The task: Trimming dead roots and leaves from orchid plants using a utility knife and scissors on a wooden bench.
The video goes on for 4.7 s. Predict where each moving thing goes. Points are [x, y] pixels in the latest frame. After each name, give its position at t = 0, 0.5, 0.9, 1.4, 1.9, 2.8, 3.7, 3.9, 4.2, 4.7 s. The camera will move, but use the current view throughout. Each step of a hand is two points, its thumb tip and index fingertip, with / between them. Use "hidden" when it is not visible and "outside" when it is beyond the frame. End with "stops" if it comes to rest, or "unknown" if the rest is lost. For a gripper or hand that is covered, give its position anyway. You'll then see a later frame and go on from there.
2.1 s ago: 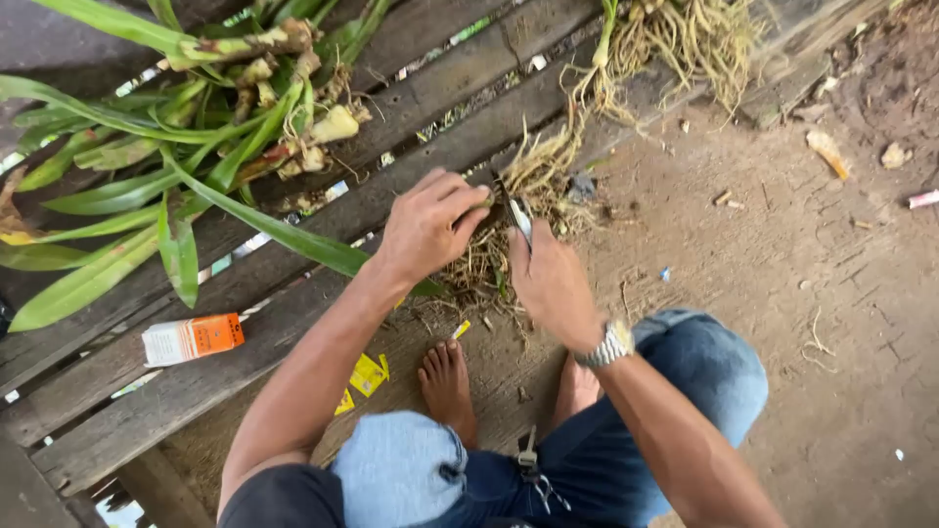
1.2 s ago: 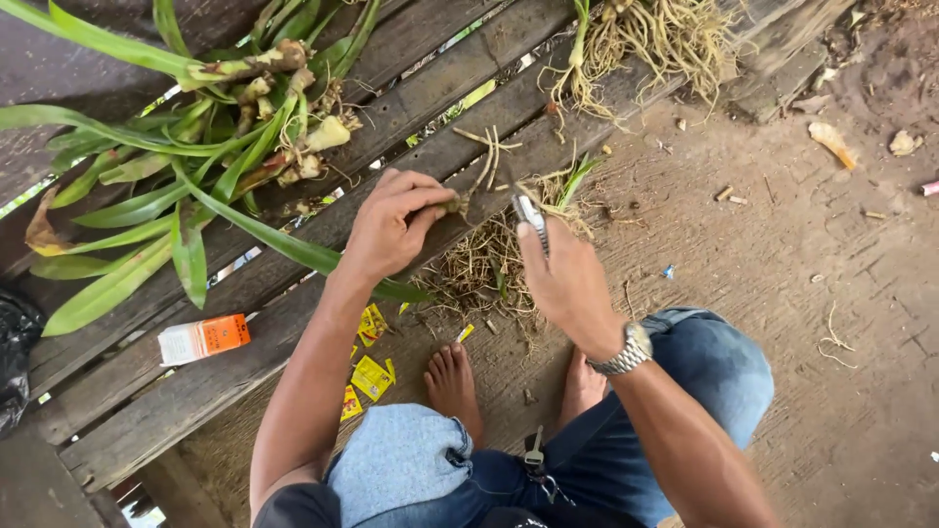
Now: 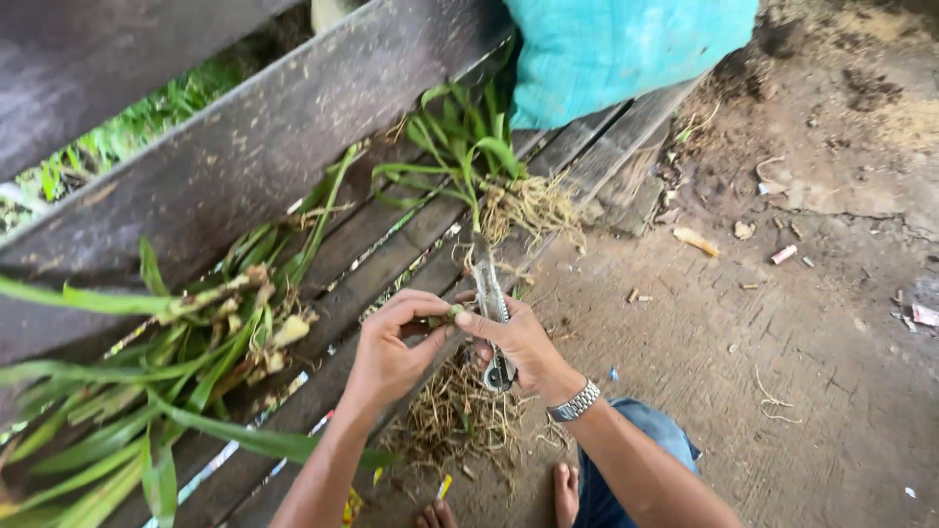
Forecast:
metal utility knife: [491, 301] [547, 225] [587, 171] [622, 248] [571, 266] [524, 290] [500, 316] [497, 319] [520, 312] [526, 305]
slender orchid plant with thin leaves: [475, 220] [475, 220] [475, 220] [470, 222] [439, 241] [471, 278] [455, 306] [457, 305] [306, 274] [42, 310]
left hand: [452, 330]/[449, 309] [436, 308]/[426, 292] [441, 306]/[434, 293] [480, 236]/[463, 238] [465, 257]/[454, 249] [481, 278]/[481, 270] [474, 308]/[470, 311] [473, 308]/[469, 311] [351, 304]/[360, 301] [138, 316]/[134, 304]
right hand: [456, 316]/[458, 303] outside [578, 147]/[565, 157] [609, 231]/[597, 236] [550, 272]/[555, 287] [513, 303]/[525, 300] [497, 330]/[502, 339] [494, 337]/[502, 346] [515, 325]/[522, 348] [520, 316]/[525, 328]

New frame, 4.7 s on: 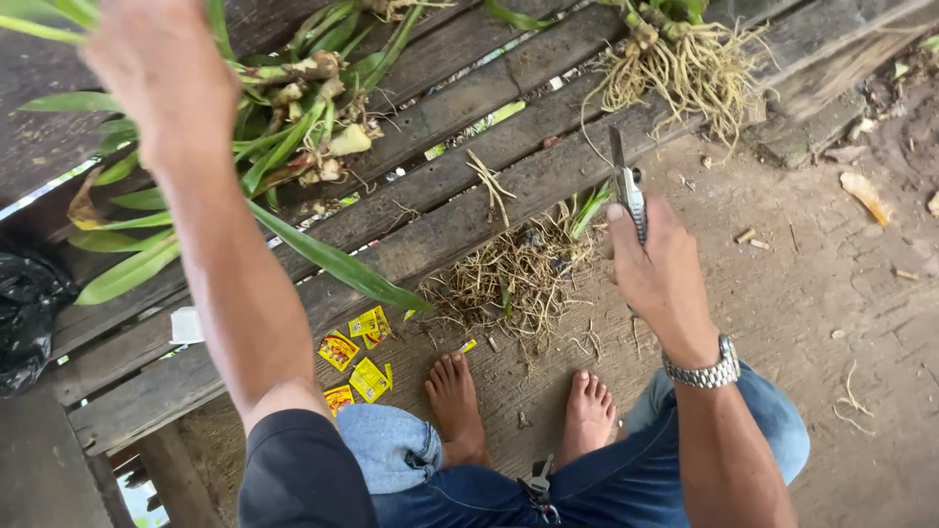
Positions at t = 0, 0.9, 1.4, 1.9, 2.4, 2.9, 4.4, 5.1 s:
metal utility knife: [631, 199] [640, 184] [640, 187] [614, 193] [598, 209] [620, 202] [611, 215] [615, 218]
small narrow-leaved orchid plant: hidden outside outside [518, 149] [516, 137] hidden hidden hidden
small orchid shoot with dark roots: hidden hidden hidden hidden hidden hidden [505, 31] [479, 35]
left hand: [193, 72]/[188, 55] outside outside [570, 177]/[565, 177] [570, 176]/[562, 175] unknown
right hand: [618, 210]/[616, 228] [624, 199]/[627, 213] [626, 201]/[631, 205] [595, 203]/[599, 218] [584, 231]/[592, 248] [606, 215]/[617, 238] [596, 224]/[612, 245] [601, 228]/[617, 242]

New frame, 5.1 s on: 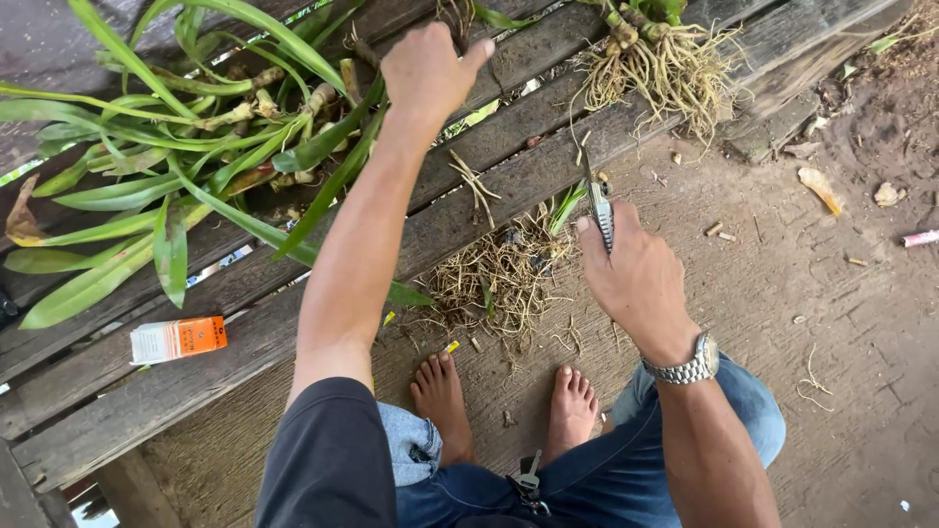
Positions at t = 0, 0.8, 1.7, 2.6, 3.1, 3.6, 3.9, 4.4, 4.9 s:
metal utility knife: [600, 210] [565, 196] [600, 211] [664, 195] [567, 195] [558, 190] [554, 195] [563, 224] [605, 201]
small orchid shoot with dark roots: [455, 22] [539, 169] hidden hidden hidden hidden hidden hidden hidden
orchid plant with pale bulb and broad leaf: hidden hidden hidden [531, 25] [494, 167] [496, 169] [495, 171] [495, 168] [393, 67]
left hand: [484, 46]/[450, 70] [533, 184]/[524, 176] unknown
right hand: [587, 220]/[601, 234] [553, 212]/[565, 225] [592, 219]/[601, 248] [648, 205]/[653, 230] [561, 209]/[569, 221] [550, 204]/[557, 217] [544, 218]/[554, 235] [554, 249]/[566, 268] [594, 211]/[604, 236]

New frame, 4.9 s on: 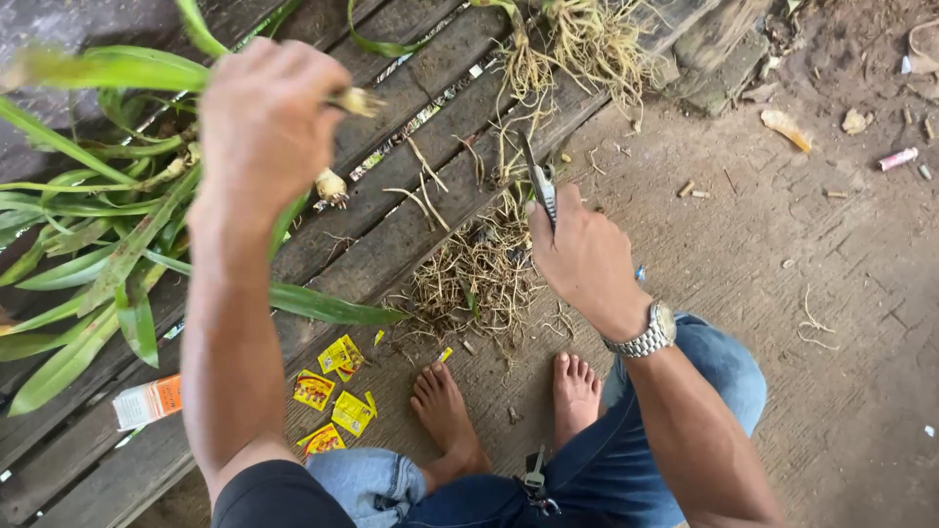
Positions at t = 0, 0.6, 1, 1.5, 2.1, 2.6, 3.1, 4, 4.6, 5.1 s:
metal utility knife: [544, 191] [582, 179] [592, 174] [613, 150] [521, 176] [518, 179] [541, 197] [522, 209] [570, 183] [630, 168]
orchid plant with pale bulb and broad leaf: [315, 97] [233, 107] [233, 107] [233, 107] [233, 107] [233, 107] [233, 107] [233, 107] hidden hidden
orchid plant with long thin leaves: [516, 21] [516, 21] [446, 62] [503, 189] [455, 155] [455, 158] [445, 166] [433, 158] [227, 121] hidden
left hand: [338, 92]/[334, 95] [493, 69]/[533, 40] [460, 85]/[491, 54] [551, 204]/[570, 181] [488, 164]/[492, 157] [489, 165]/[492, 159] [470, 181]/[481, 178] [451, 171]/[464, 164] [289, 122]/[284, 121] [554, 35]/[562, 11]
right hand: [534, 203]/[552, 226] [566, 195]/[591, 212] [576, 191]/[597, 212] [596, 163]/[600, 181] [512, 190]/[525, 200] [509, 193]/[520, 217] [531, 225]/[545, 236] [521, 228]/[533, 254] [561, 192]/[574, 219] [615, 181]/[630, 209]

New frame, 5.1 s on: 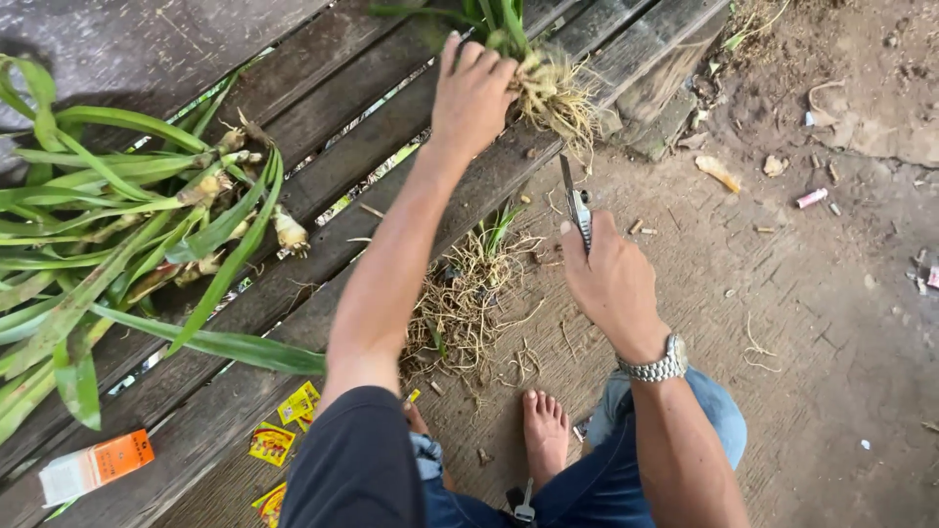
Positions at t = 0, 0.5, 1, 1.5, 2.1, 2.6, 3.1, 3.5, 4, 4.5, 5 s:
metal utility knife: [580, 214] [544, 210] [491, 215] [486, 243] [479, 238] [469, 232] [473, 248] [500, 233] [592, 219] [563, 222] [523, 223]
short orchid plant with thick stem: [499, 59] [393, 92] [442, 207] [428, 208] [417, 242] [418, 236] [405, 209] [154, 166] hidden hidden hidden
thin orchid shoot: hidden hidden hidden hidden hidden hidden hidden hidden hidden [386, 144] [432, 178]
leafy orchid plant with round bulb: [516, 32] [516, 32] [516, 32] [516, 32] [516, 32] [516, 32] [516, 32] [516, 32] [516, 32] [405, 132] [405, 144]
left hand: [506, 94]/[512, 74] [405, 68]/[438, 74] [460, 221]/[456, 207] [447, 220]/[446, 209] [446, 231]/[438, 221] [440, 229]/[436, 223] [431, 210]/[432, 197] [241, 183]/[235, 137] [488, 97]/[555, 70] [412, 138]/[410, 101] [444, 188]/[447, 179]
right hand: [568, 226]/[582, 250] [533, 223]/[545, 239] [486, 230]/[497, 241] [480, 266]/[492, 280] [467, 249]/[470, 263] [461, 246]/[464, 262] [462, 271]/[473, 287] [488, 242]/[503, 266] [572, 230]/[581, 248] [550, 233]/[564, 247] [512, 231]/[524, 243]

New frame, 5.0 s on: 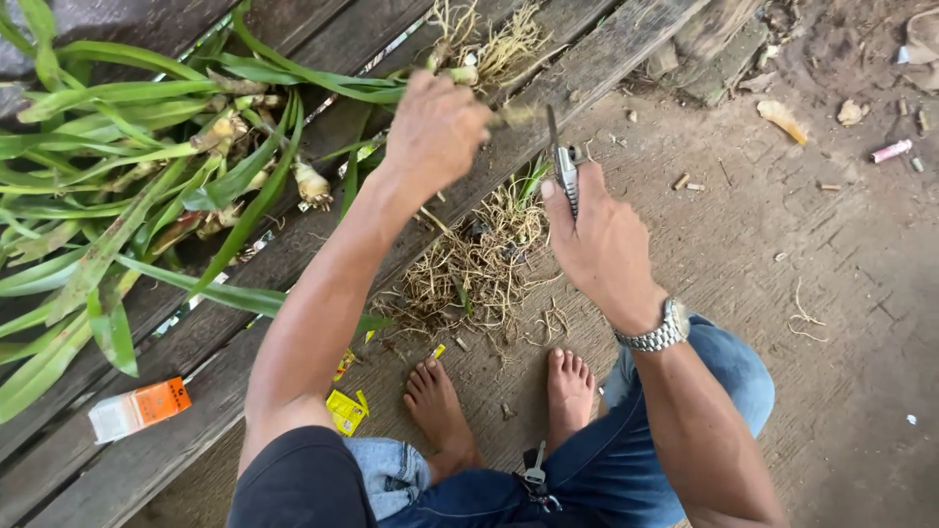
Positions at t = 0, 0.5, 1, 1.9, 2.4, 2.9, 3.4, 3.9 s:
metal utility knife: [565, 173] [523, 176] [520, 188] [530, 173] [535, 167] [534, 171] [522, 175] [520, 185]
thin orchid shoot: [462, 120] [479, 152] [478, 149] hidden hidden hidden hidden hidden
leafy orchid plant with round bulb: [433, 79] [433, 79] [433, 79] [470, 138] [469, 134] [476, 150] stops
left hand: [474, 132]/[479, 121] [500, 157]/[490, 155] [492, 149]/[484, 155] [486, 153]/[482, 133] [495, 144]/[486, 117] [498, 156]/[490, 124] [489, 159]/[468, 156] [486, 160]/[468, 158]
right hand: [552, 182]/[564, 196] [521, 192]/[525, 214] [518, 205]/[520, 232] [525, 182]/[534, 206] [530, 180]/[535, 205] [526, 179]/[535, 201] [519, 188]/[526, 208] [516, 201]/[520, 224]

